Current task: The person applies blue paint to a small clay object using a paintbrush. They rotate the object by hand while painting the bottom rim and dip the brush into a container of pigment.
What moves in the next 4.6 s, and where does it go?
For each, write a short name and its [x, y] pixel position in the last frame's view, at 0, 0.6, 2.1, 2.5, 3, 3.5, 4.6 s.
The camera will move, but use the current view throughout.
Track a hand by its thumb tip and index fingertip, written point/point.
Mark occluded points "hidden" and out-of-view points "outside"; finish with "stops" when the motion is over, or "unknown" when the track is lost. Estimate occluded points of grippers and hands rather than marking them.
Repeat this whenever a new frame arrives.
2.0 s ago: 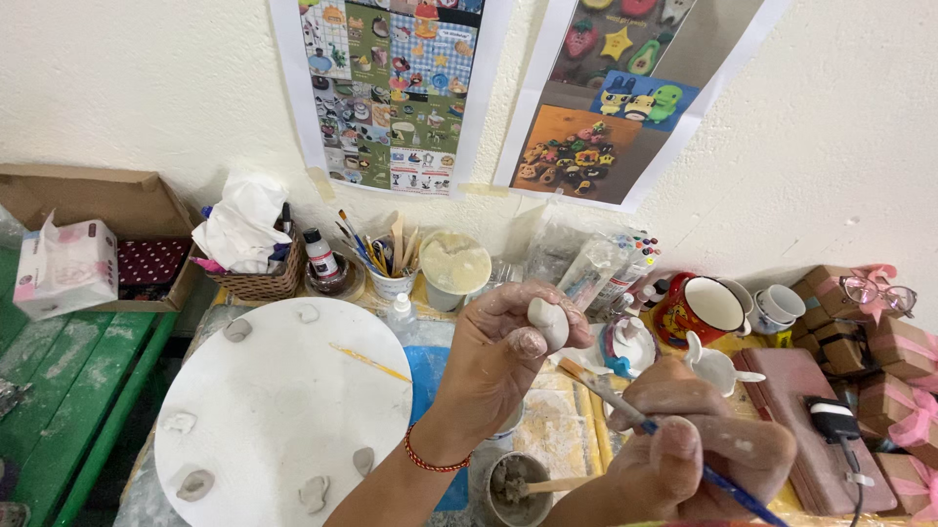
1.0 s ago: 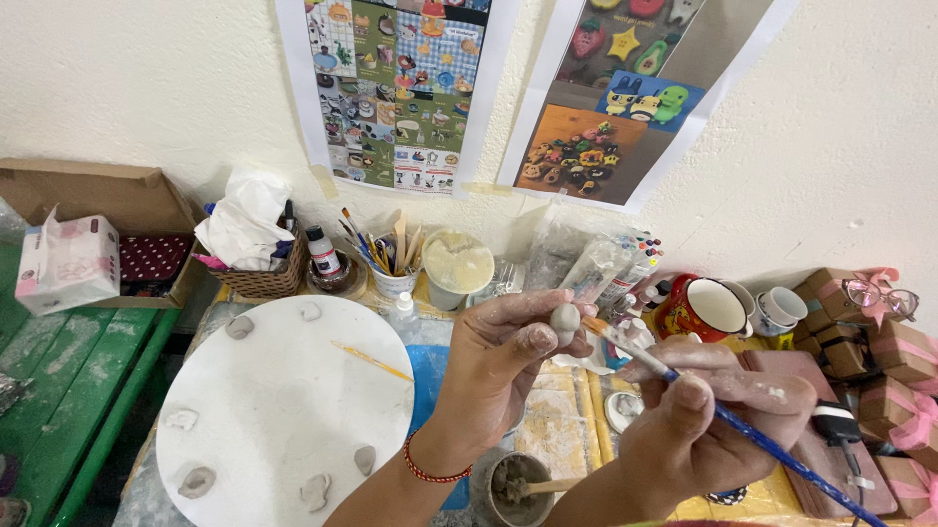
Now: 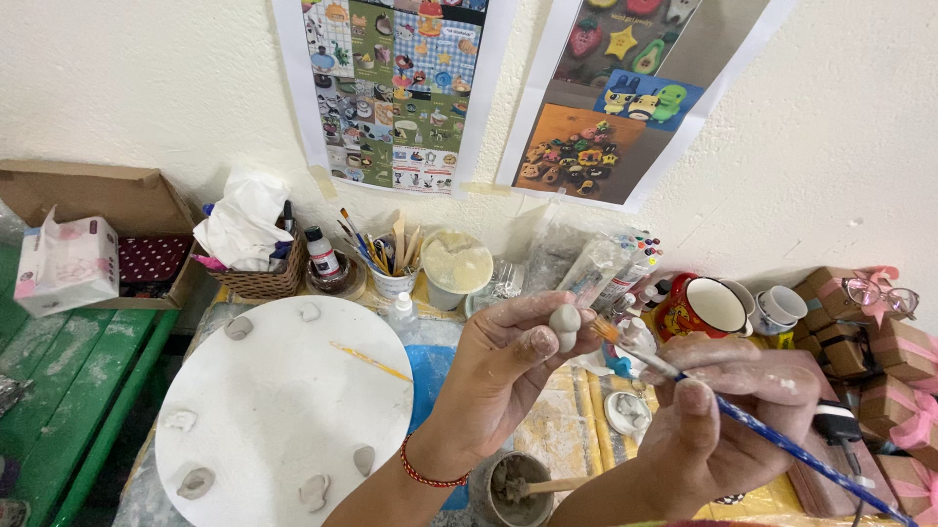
blue-handled paintbrush: [742, 419] [660, 436] [673, 434] [665, 440] [662, 449] [689, 447] [682, 441]
left hand: [543, 333]/[567, 303] [534, 332]/[555, 303] [545, 333]/[591, 310] [549, 340]/[584, 309] [535, 333]/[586, 314] [538, 330]/[589, 314] [537, 346]/[565, 318]
right hand: [701, 371]/[721, 382] [649, 399]/[676, 421] [688, 434]/[714, 428] [684, 434]/[689, 439] [672, 432]/[689, 439] [705, 457]/[709, 428] [698, 443]/[704, 433]

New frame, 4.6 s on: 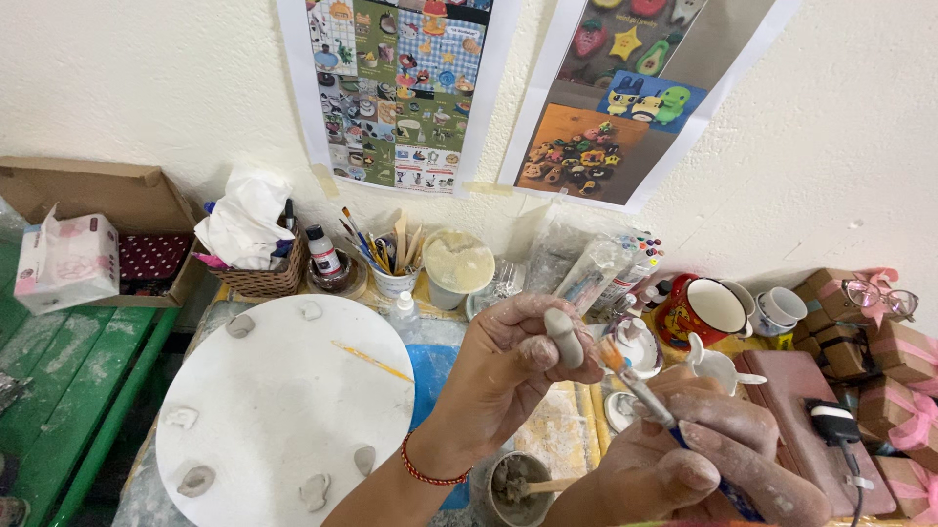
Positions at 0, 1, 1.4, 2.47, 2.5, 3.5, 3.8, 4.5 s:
small grey clay figure: [564, 338] [581, 349] [587, 348] [584, 333] stops
blue-handled paintbrush: [687, 442] [737, 446] [761, 439] [716, 432] [716, 431] [715, 433] [699, 432] [703, 443]
left hand: [542, 347]/[570, 318] [575, 373]/[572, 331] [575, 374]/[572, 331] [582, 362]/[574, 314] [583, 362]/[574, 314] [576, 356]/[561, 314] [578, 360]/[565, 317] [576, 343]/[568, 306]
right hand: [704, 445]/[709, 434] [726, 427]/[722, 415] [754, 410]/[761, 405] [710, 420]/[742, 407] [715, 418]/[749, 405] [725, 422]/[729, 402] [681, 416]/[716, 408] [711, 437]/[737, 426]

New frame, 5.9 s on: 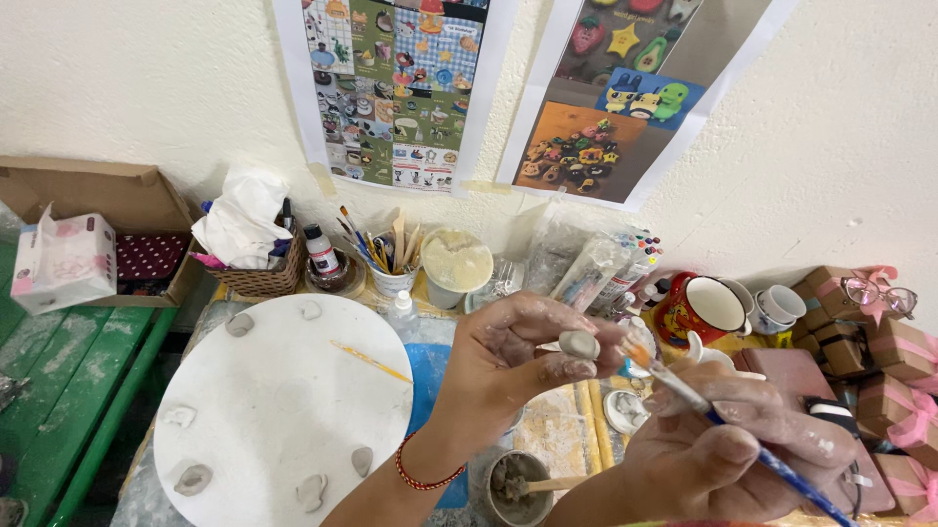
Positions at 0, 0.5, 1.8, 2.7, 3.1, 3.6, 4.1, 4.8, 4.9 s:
small grey clay figure: [579, 346] [579, 346] [590, 354] [587, 332] [596, 344] [597, 340] [596, 361] [578, 359] [577, 359]
blue-handled paintbrush: [736, 435] [721, 444] [757, 429] [774, 401] [750, 426] [758, 447] [757, 438] stops
left hand: [577, 361]/[583, 330] [578, 367]/[584, 340] [593, 391]/[583, 337] [581, 356]/[585, 311] [586, 362]/[594, 320] [585, 358]/[600, 315] [570, 356]/[616, 339] [547, 337]/[598, 359] [547, 337]/[597, 356]
right hand: [742, 427]/[754, 420] [729, 414]/[746, 422] [763, 406]/[766, 402] [764, 368]/[758, 372] [741, 401]/[749, 386] [763, 398]/[764, 401] [755, 421]/[742, 406] [759, 412]/[750, 405] [767, 405]/[750, 411]

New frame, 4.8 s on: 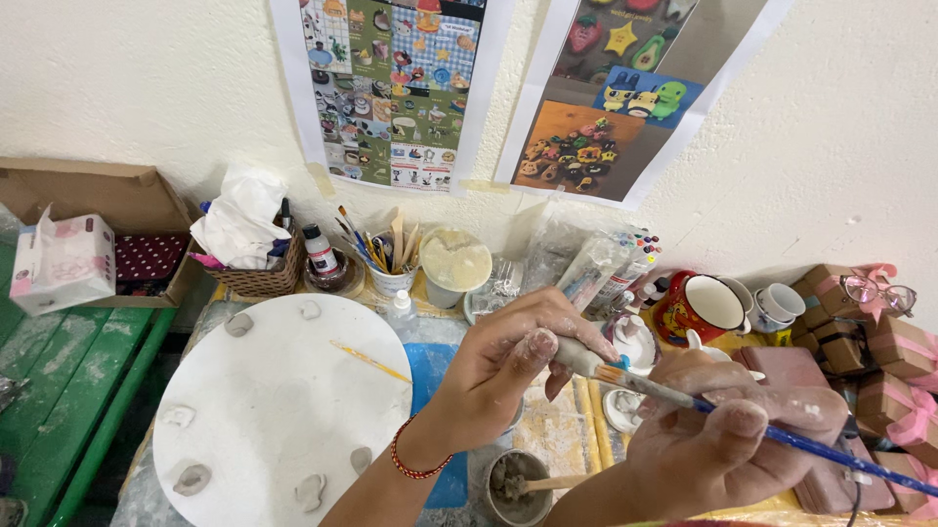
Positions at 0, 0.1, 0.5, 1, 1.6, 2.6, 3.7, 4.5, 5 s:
small grey clay figure: [576, 356] [576, 355] [571, 361] [571, 359] [568, 345] [572, 347] [612, 355] [617, 386] [615, 364]
blue-handled paintbrush: [755, 429] [760, 433] [755, 431] [749, 437] [708, 418] [696, 409] [712, 383] [720, 392] [710, 382]
left hand: [546, 333]/[596, 355] [546, 333]/[596, 352] [542, 334]/[601, 358] [541, 331]/[598, 355] [550, 303]/[588, 343] [558, 307]/[593, 346] [597, 374]/[603, 336] [593, 392]/[594, 367] [599, 378]/[588, 352]
right hand: [756, 407]/[747, 401] [763, 400]/[748, 407] [756, 407]/[747, 402] [749, 411]/[757, 409] [583, 381]/[671, 407] [587, 362]/[660, 398] [624, 383]/[689, 379] [632, 406]/[692, 392] [646, 379]/[692, 370]

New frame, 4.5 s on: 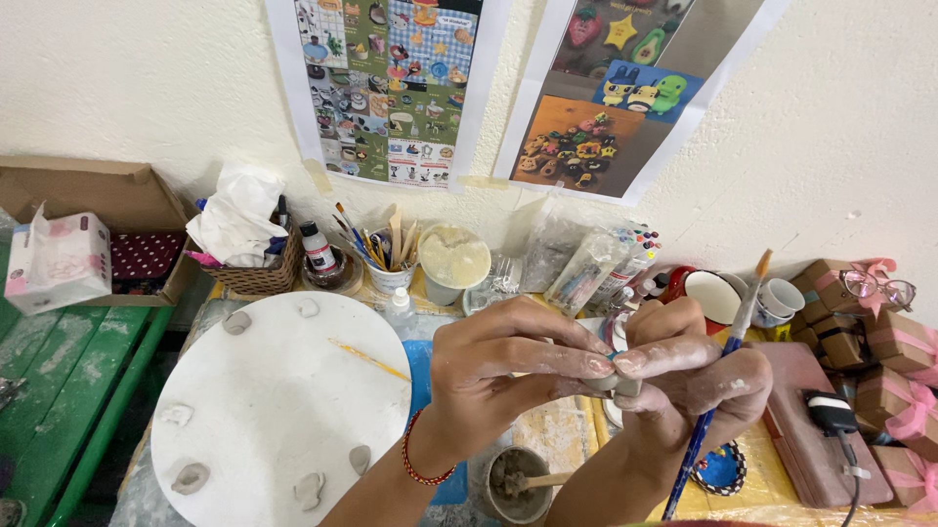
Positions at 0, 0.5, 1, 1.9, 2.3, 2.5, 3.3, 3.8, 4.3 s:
small grey clay figure: [614, 381] [612, 358] [621, 344] [582, 320] [547, 310] [562, 323] [579, 324] [577, 321] [587, 324]
blue-handled paintbrush: [717, 385] [707, 376] [687, 343] [683, 370] [643, 375] [662, 371] [710, 361] [727, 364] [734, 378]
left hand: [590, 387]/[590, 361] [595, 373]/[584, 346] [593, 361]/[593, 289] [569, 344]/[575, 299] [550, 335]/[535, 298] [563, 348]/[553, 306] [582, 353]/[574, 299] [562, 344]/[583, 299] [556, 323]/[609, 317]
right hand: [629, 401]/[689, 386] [643, 374]/[689, 363] [655, 346]/[674, 338] [594, 365]/[666, 348] [545, 351]/[623, 359] [584, 347]/[641, 356] [786, 369]/[679, 335] [797, 390]/[714, 340] [795, 421]/[703, 363]

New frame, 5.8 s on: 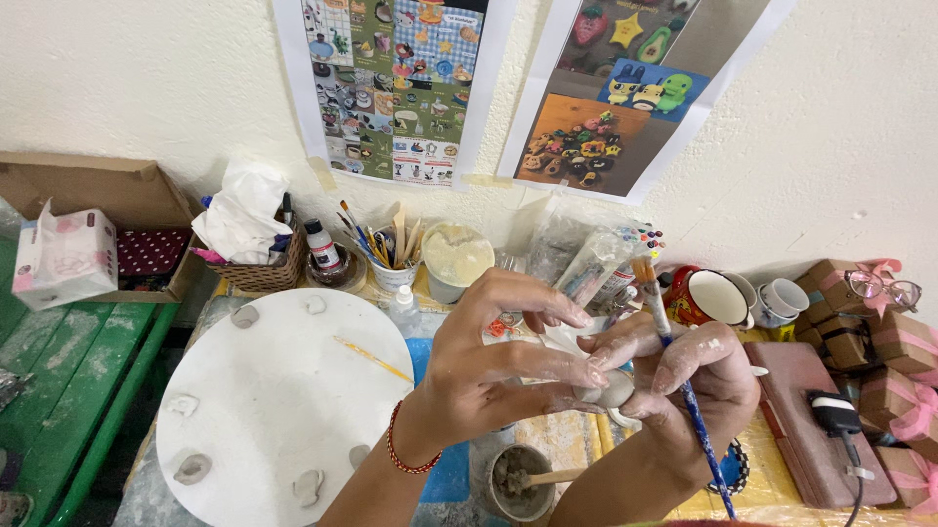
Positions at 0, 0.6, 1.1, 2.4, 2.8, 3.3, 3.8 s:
small grey clay figure: [607, 388] [606, 389] [601, 385] [574, 368] stops
blue-handled paintbrush: [684, 384] [684, 385] [679, 385] [774, 452] [770, 448] [728, 461] [727, 461]
left hand: [587, 408]/[585, 374] [588, 408]/[585, 368] [582, 402]/[581, 370] [577, 402]/[577, 325] [581, 411]/[578, 344] [581, 406]/[574, 355] [581, 409]/[571, 354]
right hand: [630, 402]/[665, 384] [628, 402]/[659, 383] [624, 405]/[655, 386] [822, 461]/[735, 419] [817, 447]/[739, 409] [793, 479]/[738, 427] [817, 497]/[763, 436]

